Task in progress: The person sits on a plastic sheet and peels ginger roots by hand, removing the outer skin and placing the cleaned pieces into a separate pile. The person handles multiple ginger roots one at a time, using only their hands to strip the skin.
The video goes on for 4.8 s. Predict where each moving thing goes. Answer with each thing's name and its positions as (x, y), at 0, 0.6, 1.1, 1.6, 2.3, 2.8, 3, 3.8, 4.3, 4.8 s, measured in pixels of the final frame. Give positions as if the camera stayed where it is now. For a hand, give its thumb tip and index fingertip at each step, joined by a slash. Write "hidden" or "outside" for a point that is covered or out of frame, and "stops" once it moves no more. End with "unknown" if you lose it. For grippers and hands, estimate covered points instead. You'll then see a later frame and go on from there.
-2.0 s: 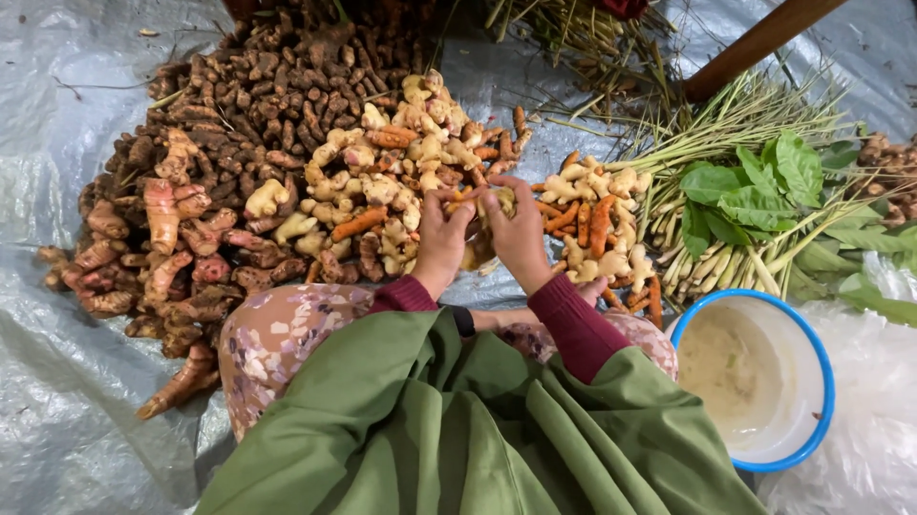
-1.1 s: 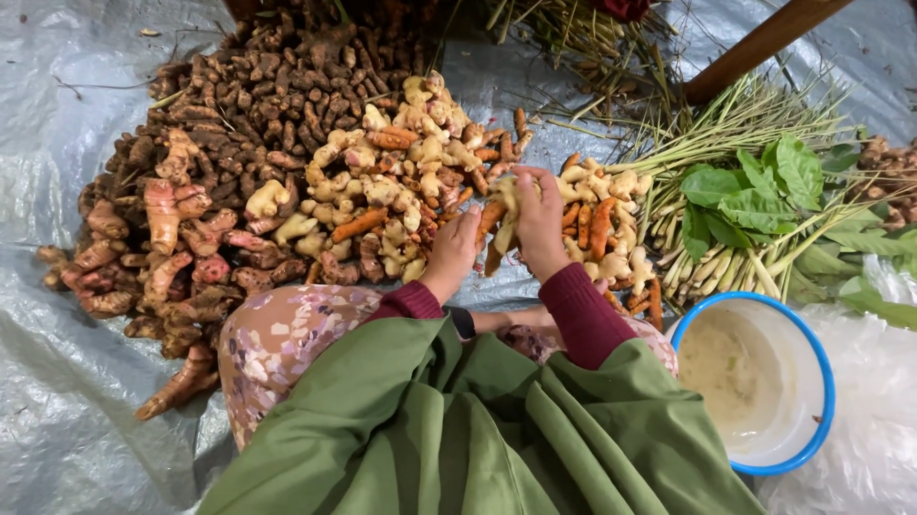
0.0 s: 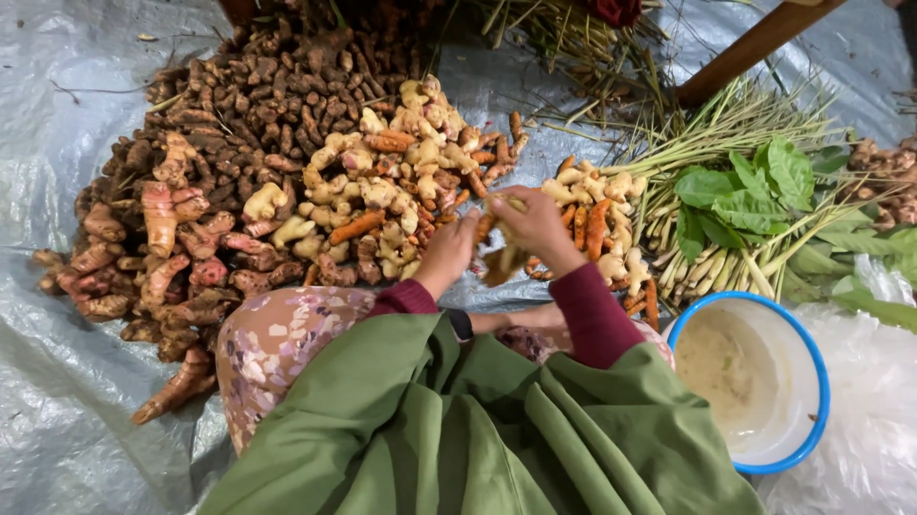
yellow-brown wiping rag: (504, 255) (487, 252) (476, 250) (492, 232) (498, 237) (490, 258) (495, 236) (489, 257) (474, 254) (488, 248)
long orange turmeric root: (486, 223) (550, 230) (605, 235) stops
small orange turmeric root: hidden hidden hidden (470, 195) (462, 209) (487, 219) (472, 214) (482, 220) (471, 203) (471, 205)
left hand: (476, 218)/(485, 241) (440, 209)/(442, 204) (415, 195)/(418, 183) (482, 221)/(479, 184) (476, 221)/(454, 191) (487, 228)/(483, 209) (477, 225)/(477, 209) (475, 229)/(480, 210) (473, 216)/(480, 204) (455, 206)/(462, 198)
right hand: (489, 209)/(488, 202) (599, 200)/(610, 182) (480, 243)/(478, 237) (492, 194)/(487, 180) (526, 187)/(502, 176) (519, 187)/(503, 195) (494, 201)/(488, 187) (499, 199)/(497, 216) (481, 205)/(470, 202) (524, 184)/(503, 180)

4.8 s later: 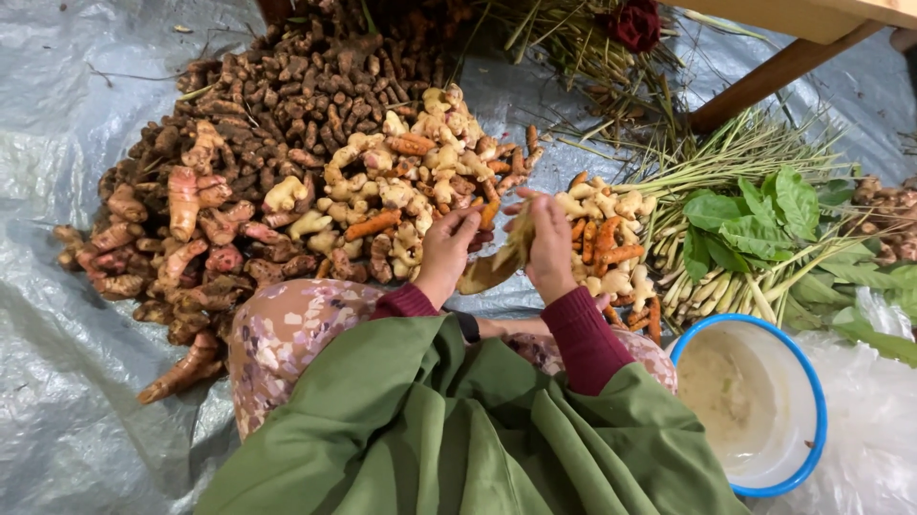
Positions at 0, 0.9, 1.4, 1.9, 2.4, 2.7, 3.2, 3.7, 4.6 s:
yellow-brown wiping rag: (503, 256) (596, 258) (609, 243) (596, 212) (488, 238) (504, 256) (487, 249) (525, 235) (522, 226)
knobby pale ginger root: (398, 195) (398, 195) (402, 186) (413, 167) (466, 220) (483, 232) (471, 228) (483, 230) (465, 208)
left hand: (473, 213)/(480, 206) (468, 218)/(462, 216) (420, 201)/(407, 179) (433, 185)/(410, 165) (473, 251)/(480, 217) (491, 265)/(496, 220) (481, 256)/(470, 243) (487, 255)/(482, 224) (489, 225)/(460, 193)
right hand: (542, 197)/(522, 192) (588, 218)/(607, 212) (644, 188)/(661, 197) (641, 173)/(612, 171) (491, 200)/(489, 194) (509, 199)/(505, 211) (482, 213)/(484, 204) (549, 189)/(542, 193) (552, 189)/(540, 189)

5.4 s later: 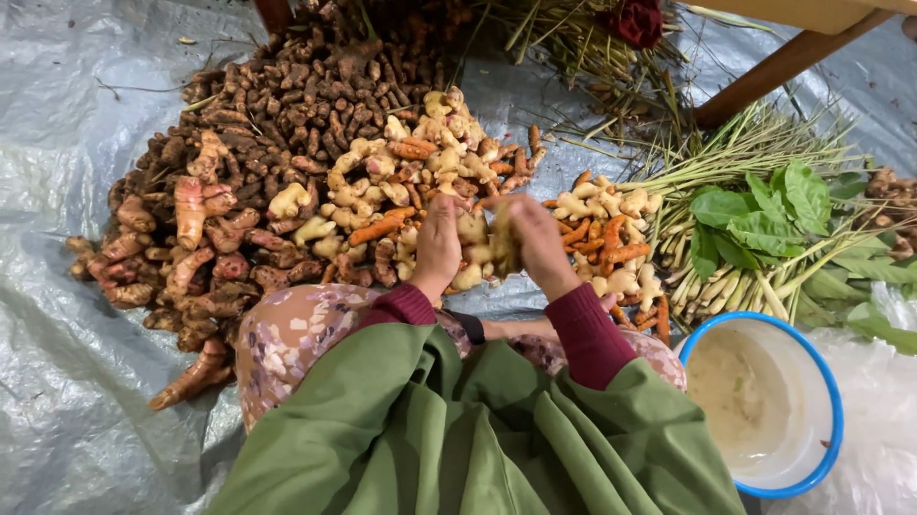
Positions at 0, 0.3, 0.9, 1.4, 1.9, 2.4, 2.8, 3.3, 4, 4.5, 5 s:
yellow-brown wiping rag: (503, 237) (486, 266) (493, 240) (499, 280) (486, 278) (498, 238) (496, 269) (490, 260) (481, 270) (510, 248) (509, 269)
knobby pale ginger root: (473, 229) (473, 232) (463, 211) (470, 231) (462, 206) (468, 223) (485, 236) (474, 234) (471, 233) (497, 235) (502, 238)
left hand: (443, 200)/(468, 210) (464, 210)/(473, 220) (469, 199)/(458, 197) (497, 240)/(482, 232) (452, 185)/(450, 179) (437, 197)/(447, 197) (476, 236)/(490, 229) (462, 232)/(476, 230) (478, 245)/(465, 247) (496, 233)/(491, 213) (483, 234)/(497, 221)
right hand: (508, 210)/(489, 208) (485, 218)/(484, 220) (495, 213)/(492, 194) (490, 226)/(487, 236) (481, 227)/(479, 220) (488, 220)/(495, 187) (502, 200)/(505, 207) (479, 223)/(479, 219) (472, 222)/(479, 221) (523, 202)/(496, 214) (524, 217)/(519, 232)

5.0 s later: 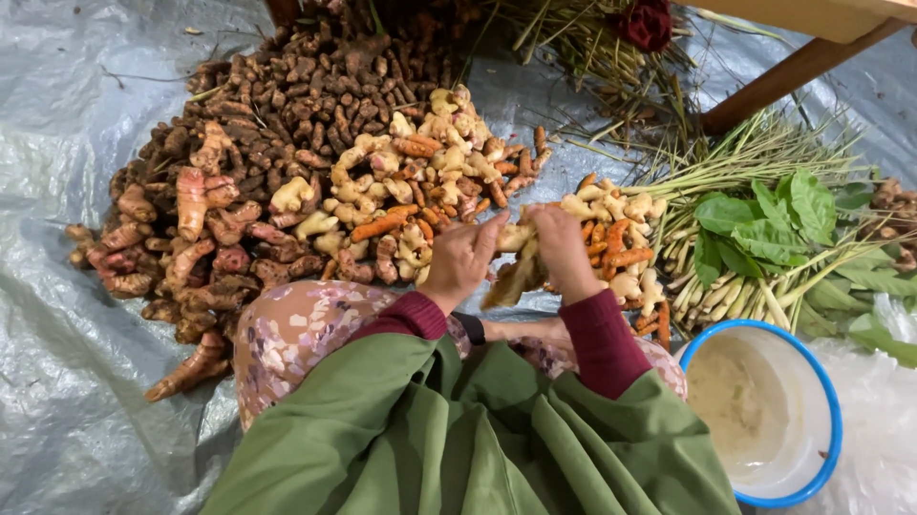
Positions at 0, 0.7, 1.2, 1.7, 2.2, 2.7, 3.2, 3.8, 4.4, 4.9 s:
yellow-brown wiping rag: (516, 267) (527, 261) (517, 247) (560, 227) (501, 238) (523, 252) (494, 272) (501, 263) (522, 251) (511, 249)
knobby pale ginger root: (512, 236) (503, 243) (498, 249) (483, 209) (476, 214) (503, 212) (491, 202) (497, 215) stops
left hand: (492, 231)/(506, 219) (486, 209)/(507, 213) (494, 215)/(507, 207) (468, 199)/(468, 191) (493, 220)/(479, 198) (500, 232)/(480, 206) (504, 238)/(483, 187) (505, 246)/(490, 193) (506, 238)/(484, 188) (489, 271)/(494, 209)
right hand: (533, 216)/(527, 231) (560, 196)/(548, 198) (528, 201)/(518, 208) (619, 183)/(589, 184) (504, 212)/(515, 171) (569, 190)/(550, 184) (497, 213)/(510, 186) (519, 210)/(515, 214) (546, 194)/(533, 176) (484, 230)/(512, 196)

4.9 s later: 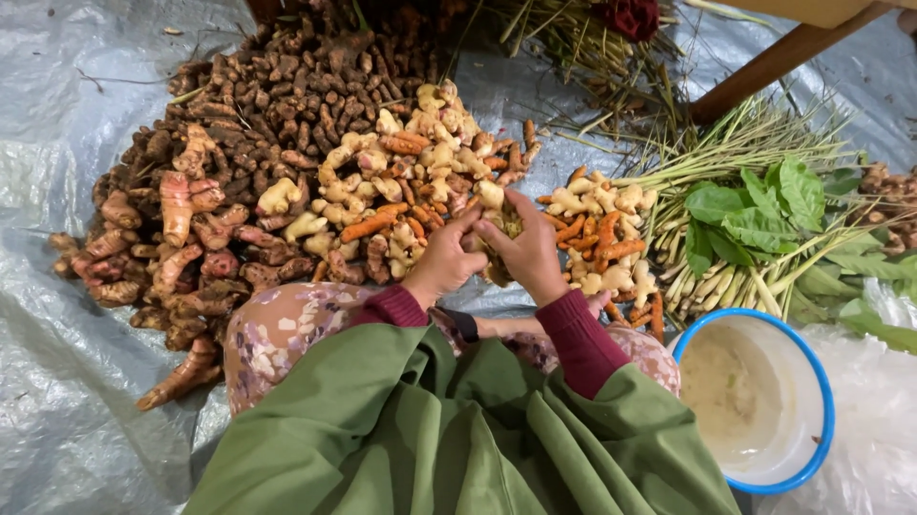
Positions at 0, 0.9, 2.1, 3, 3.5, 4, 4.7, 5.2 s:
yellow-brown wiping rag: (500, 245) (499, 247) (495, 254) (504, 259) (519, 250) (529, 239) (511, 270) (483, 279)
knobby pale ginger root: (484, 213) (488, 218) (487, 214) (486, 222) (483, 227) (487, 235) (494, 248) (470, 232)
left hand: (479, 267)/(483, 205) (478, 262)/(489, 213) (478, 256)/(483, 197) (462, 217)/(480, 191) (447, 203)/(490, 243) (449, 211)/(484, 259) (479, 247)/(504, 240) (471, 246)/(476, 241)
right hand: (473, 226)/(500, 192) (496, 212)/(501, 217) (514, 211)/(503, 206) (512, 206)/(504, 192) (559, 181)/(532, 184) (560, 179)/(535, 188) (511, 195)/(509, 213) (475, 215)/(470, 206)

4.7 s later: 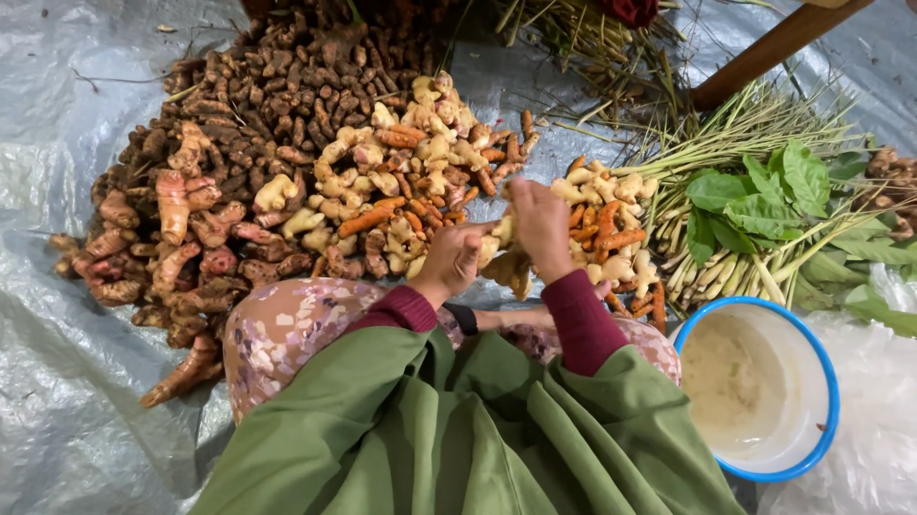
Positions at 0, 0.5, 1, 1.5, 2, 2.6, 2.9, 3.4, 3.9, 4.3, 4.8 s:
yellow-brown wiping rag: (510, 262) (481, 272) (491, 247) (495, 236) (504, 244) (496, 249) (505, 244) (505, 206) (484, 218) (499, 221) (507, 245)
knobby pale ginger root: (493, 240) (469, 224) (459, 194) (469, 209) (472, 214) (467, 224) (489, 219) (454, 218) (462, 225) (454, 212) (509, 213)
left hand: (477, 240)/(503, 232) (469, 238)/(475, 233) (433, 176)/(464, 216) (453, 185)/(468, 199) (465, 193)/(473, 172) (454, 195)/(457, 174) (481, 206)/(474, 170) (440, 186)/(468, 205) (453, 197)/(468, 182) (447, 184)/(463, 212) (485, 220)/(482, 247)
right hand: (509, 186)/(507, 204) (472, 207)/(467, 198) (495, 201)/(502, 177) (487, 200)/(490, 174) (501, 219)/(493, 184) (487, 204)/(479, 199) (532, 179)/(513, 180) (541, 180)/(528, 174) (472, 215)/(493, 179) (508, 203)/(502, 174) (515, 190)/(507, 197)

